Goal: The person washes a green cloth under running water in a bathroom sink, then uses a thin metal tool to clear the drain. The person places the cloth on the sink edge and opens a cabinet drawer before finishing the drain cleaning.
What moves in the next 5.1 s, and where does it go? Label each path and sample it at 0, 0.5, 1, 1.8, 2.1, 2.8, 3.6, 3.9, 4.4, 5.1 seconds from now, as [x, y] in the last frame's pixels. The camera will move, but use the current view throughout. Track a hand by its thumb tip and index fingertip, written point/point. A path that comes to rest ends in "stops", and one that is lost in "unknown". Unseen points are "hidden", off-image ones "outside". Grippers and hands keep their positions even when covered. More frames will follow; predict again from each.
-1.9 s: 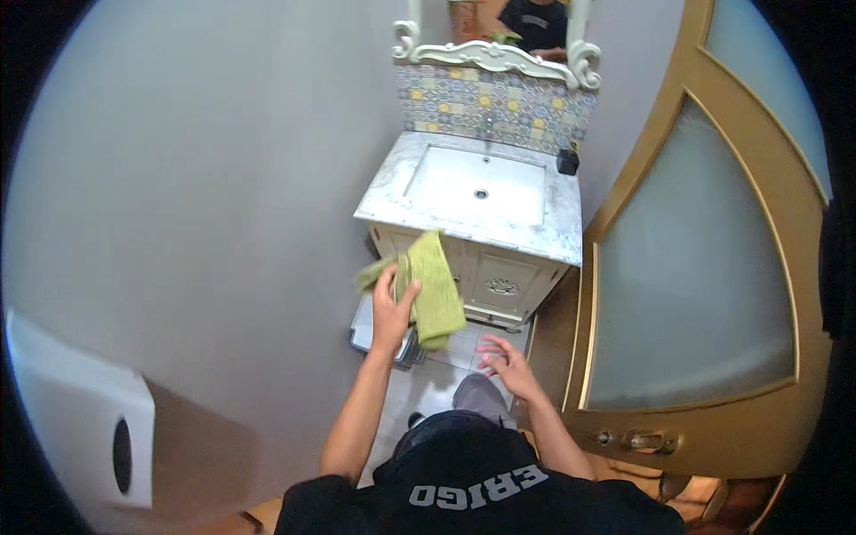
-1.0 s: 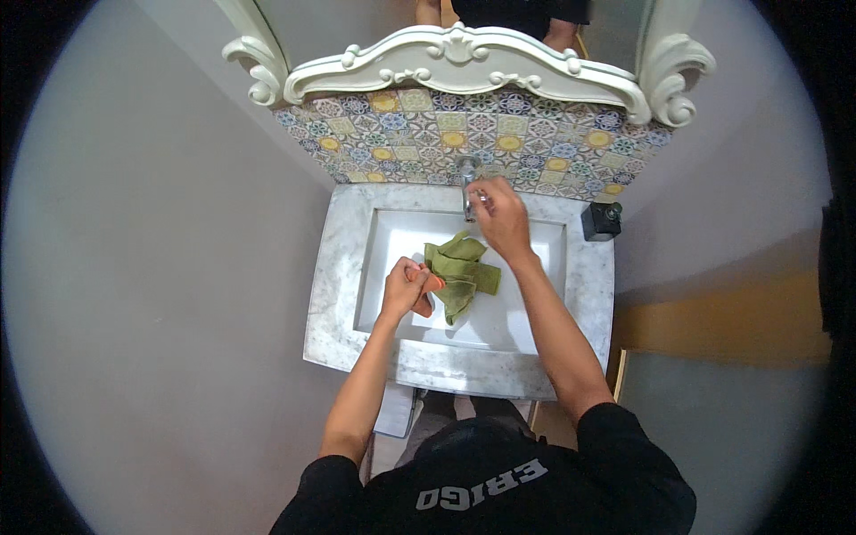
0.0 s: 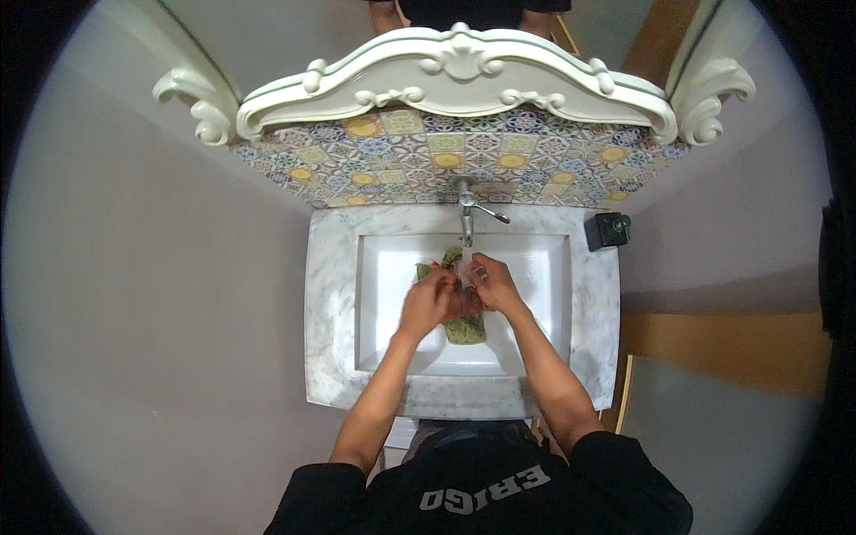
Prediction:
orange cloth: [461, 297] [510, 303] [508, 280] [469, 272] [476, 278] [479, 303] [463, 292] [458, 281] [462, 287] [449, 277]
large green cloth: [463, 325] [468, 313] [444, 303] [413, 318] stops
left hand: [451, 286]/[452, 276] [461, 306]/[456, 282] [427, 292]/[417, 280] [466, 298]/[469, 291] [456, 279]/[473, 280] [455, 275]/[468, 282] [455, 266]/[467, 276] [424, 266]/[441, 270] [455, 264]/[465, 266] [425, 268]/[443, 264]
right hand: [471, 271]/[470, 264] [533, 296]/[532, 290] [495, 285]/[493, 275] [468, 270]/[464, 262] [466, 286]/[467, 280] [475, 267]/[478, 272] [457, 289]/[465, 299] [481, 260]/[482, 262] [446, 303]/[454, 305] [478, 266]/[483, 263]

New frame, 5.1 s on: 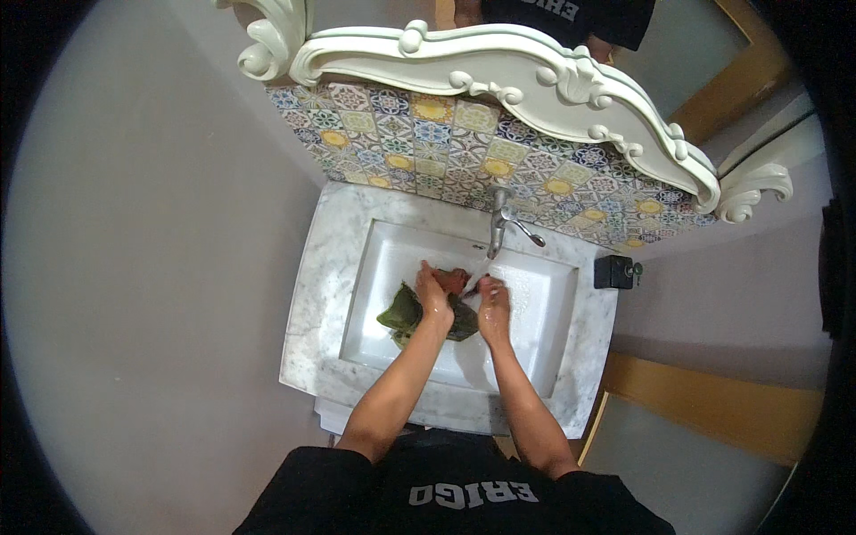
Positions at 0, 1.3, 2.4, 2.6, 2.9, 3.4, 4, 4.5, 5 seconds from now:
orange cloth: [453, 281] [477, 279] [477, 276] [472, 290] [474, 296] [469, 284] [498, 306] [465, 282] [492, 305]
left hand: [431, 266]/[449, 265] [468, 290]/[480, 288] [466, 288]/[479, 284] [464, 270]/[477, 271] [466, 275]/[477, 281] [455, 274]/[470, 280] [486, 280]/[497, 281] [439, 275]/[463, 275] [476, 273]/[487, 284]
right hand: [487, 278]/[491, 275] [480, 270]/[482, 273] [476, 272]/[477, 272] [462, 300]/[469, 307] [482, 285]/[481, 296] [485, 277]/[479, 281] [498, 277]/[497, 285] [472, 263]/[476, 267] [501, 269]/[504, 275]

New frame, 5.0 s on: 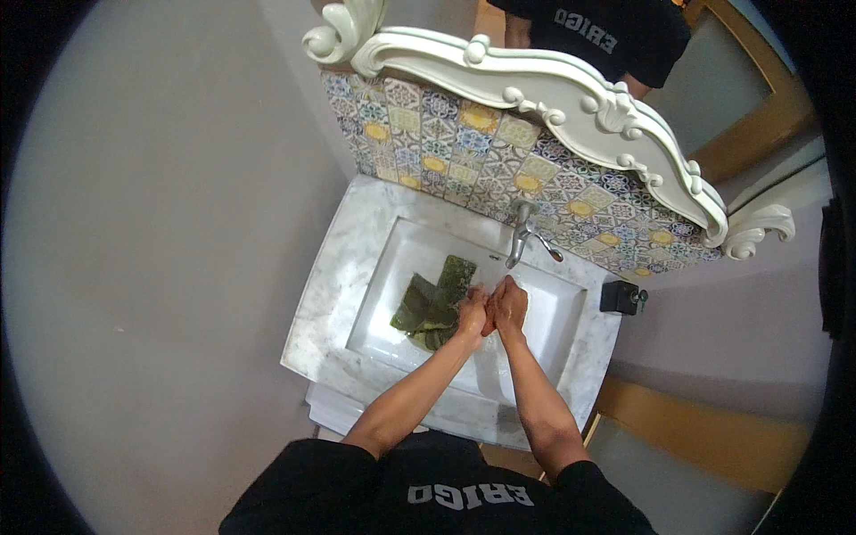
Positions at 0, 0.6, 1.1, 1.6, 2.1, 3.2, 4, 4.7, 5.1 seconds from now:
orange cloth: [488, 314] [472, 300] [465, 302] [480, 307] [460, 301] [448, 299] [467, 277] [524, 322] [549, 326]
left hand: [475, 283]/[484, 294] [469, 282]/[484, 286] [441, 284]/[471, 283] [465, 283]/[480, 287] [446, 278]/[459, 283] [449, 275]/[459, 281] [469, 292]/[463, 267] [430, 294]/[444, 267] [501, 324]/[495, 305]
right hand: [500, 280]/[502, 286] [461, 304]/[466, 312] [489, 269]/[492, 271] [469, 296]/[476, 298] [445, 306]/[452, 308] [441, 318]/[448, 322] [488, 272]/[488, 278] [464, 308]/[454, 310] [509, 322]/[499, 331]

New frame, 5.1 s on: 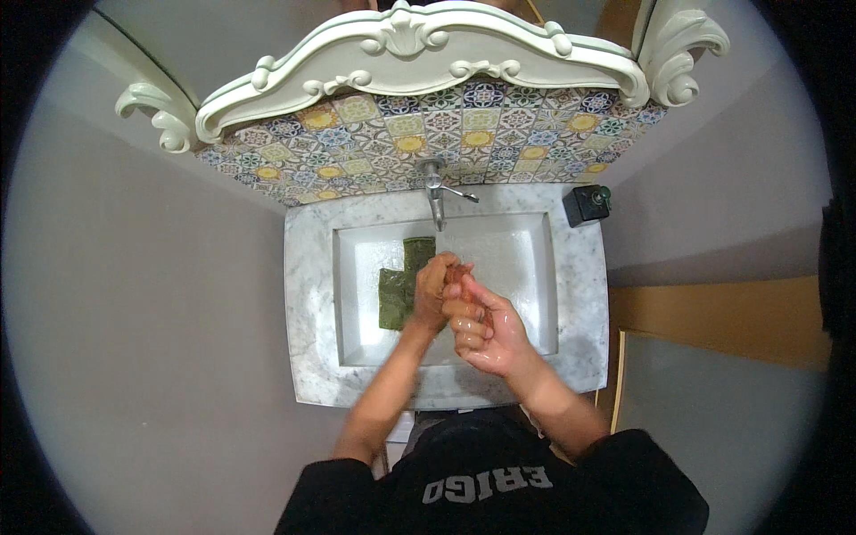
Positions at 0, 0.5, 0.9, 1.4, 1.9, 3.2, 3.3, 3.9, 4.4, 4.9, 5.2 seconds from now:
orange cloth: [456, 277] [445, 302] [325, 265] [305, 262] stops
large green cloth: [400, 300] [400, 300] [419, 300] [435, 278] [433, 272] [459, 279] [416, 284] [428, 286] [419, 288] [429, 285] [416, 285]
left hand: [472, 283]/[459, 267] [429, 311]/[427, 297] [318, 276]/[303, 264] [424, 274]/[416, 258] [414, 265]/[431, 254] [459, 253]/[472, 255] [433, 252]/[445, 258] [438, 256]/[459, 253] [436, 254]/[451, 259] [432, 264]/[454, 257] [442, 249]/[454, 249]
right hand: [469, 280]/[459, 294] [450, 314]/[460, 304] [459, 299]/[454, 287] [443, 247]/[447, 247] [448, 255]/[452, 241] [468, 251]/[471, 261] [445, 264]/[447, 272] [440, 256]/[448, 253] [447, 267]/[450, 270] [443, 249]/[450, 247] [438, 272]/[442, 276]

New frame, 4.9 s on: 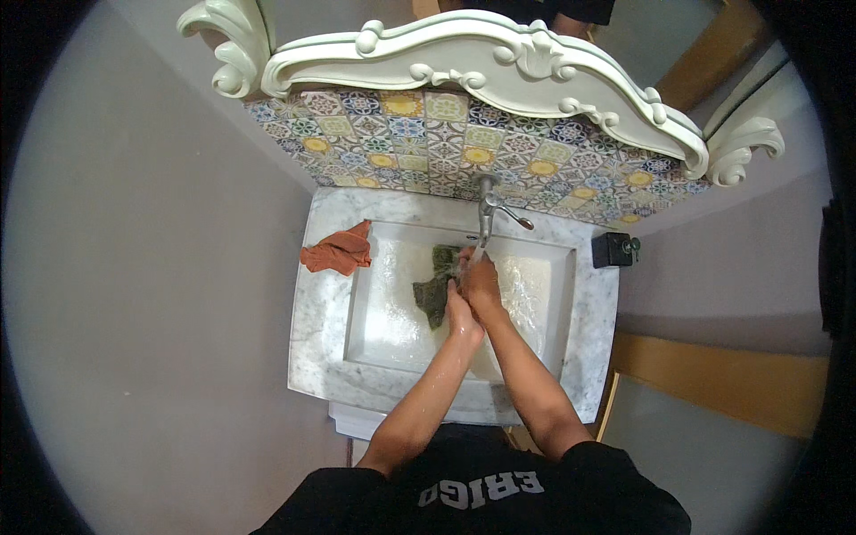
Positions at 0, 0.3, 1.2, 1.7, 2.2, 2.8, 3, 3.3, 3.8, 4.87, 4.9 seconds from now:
large green cloth: [437, 294] [425, 292] [434, 298] [440, 273] [437, 295] [434, 288] [412, 281] [446, 282] [472, 288] [462, 313] [462, 315]
left hand: [446, 274]/[469, 271] [456, 260]/[468, 262] [459, 259]/[475, 263] [423, 264]/[440, 258] [449, 259]/[465, 264] [436, 259]/[459, 260] [439, 262]/[452, 264] [437, 271]/[424, 261] [465, 291]/[461, 269] [443, 309]/[448, 299] [440, 308]/[445, 298]
right hand: [459, 261]/[465, 260] [454, 285]/[456, 289] [473, 271]/[477, 281] [467, 243]/[472, 249] [462, 273]/[466, 278] [453, 268]/[461, 275] [440, 287]/[448, 292] [475, 248]/[477, 254] [479, 298]/[476, 283] [449, 332]/[463, 321] [446, 331]/[460, 319]

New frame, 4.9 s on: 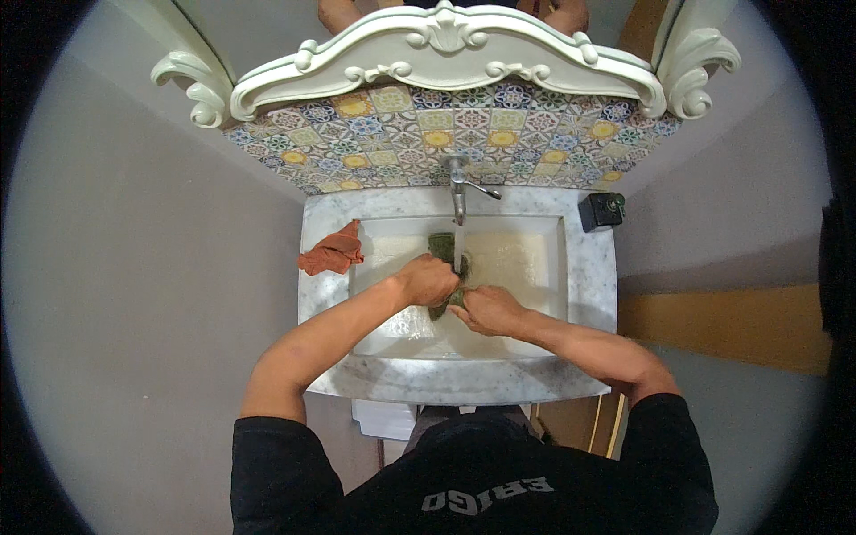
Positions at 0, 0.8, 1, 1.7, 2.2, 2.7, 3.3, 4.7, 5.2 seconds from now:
large green cloth: [456, 294] [325, 290] stops
small green cloth: [441, 249] [456, 266] [452, 265] [452, 267] [460, 261] [468, 269] [450, 259] [456, 260] [449, 262]
left hand: [442, 294]/[446, 284] [452, 281]/[447, 254] [470, 282]/[466, 271] [442, 245]/[455, 256] [448, 263]/[465, 261] [455, 246]/[471, 251] [429, 249]/[444, 255] [444, 243]/[463, 245] [442, 270]/[421, 256]
right hand: [449, 315]/[463, 303] [471, 268]/[468, 250] [474, 268]/[468, 259] [442, 276]/[453, 283] [461, 249]/[466, 250] [455, 273]/[459, 280] [468, 250]/[473, 242] [441, 277]/[447, 275] [462, 258]/[470, 252]

